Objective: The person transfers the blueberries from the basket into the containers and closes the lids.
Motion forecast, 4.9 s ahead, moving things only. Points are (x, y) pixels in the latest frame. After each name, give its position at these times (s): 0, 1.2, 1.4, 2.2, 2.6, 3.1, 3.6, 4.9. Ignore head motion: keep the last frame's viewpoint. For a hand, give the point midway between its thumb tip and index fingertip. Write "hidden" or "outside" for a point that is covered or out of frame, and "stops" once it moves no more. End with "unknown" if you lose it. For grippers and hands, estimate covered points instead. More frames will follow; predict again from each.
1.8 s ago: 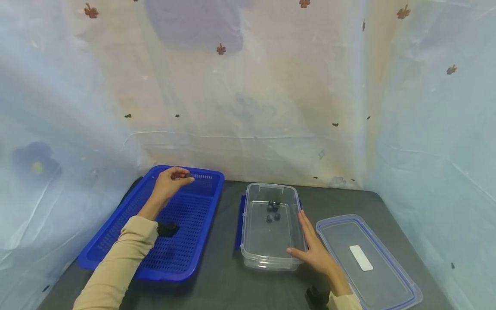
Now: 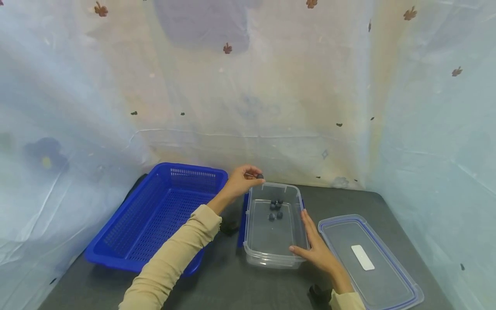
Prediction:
blueberry: (260, 177) (276, 183) (279, 187) (278, 201) (278, 205) (277, 209) stops
left hand: (260, 179) (275, 185) (277, 189) (276, 203) (275, 209) (276, 211) (274, 212) (266, 180)

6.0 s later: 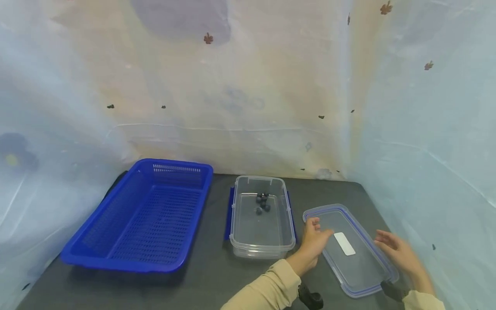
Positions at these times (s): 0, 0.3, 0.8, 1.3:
clear plastic lid with blue seal: (350, 247) (350, 247) (351, 248) (351, 233)
left hand: (325, 227) (321, 238) (322, 238) (319, 225)
right hand: (375, 238) (377, 246) (377, 251) (378, 243)

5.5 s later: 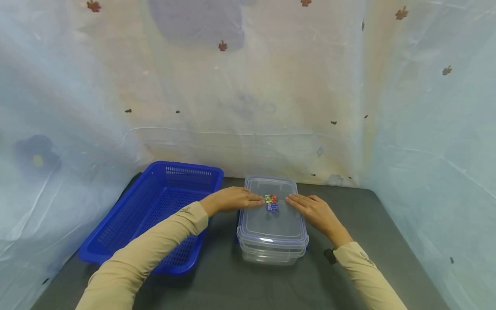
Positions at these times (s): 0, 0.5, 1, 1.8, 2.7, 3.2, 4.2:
left hand: (252, 203) (251, 206) (246, 202) (247, 192) (247, 219) (249, 220) (247, 212)
right hand: (290, 205) (290, 206) (291, 207) (295, 213) (296, 226) (298, 227) (296, 220)

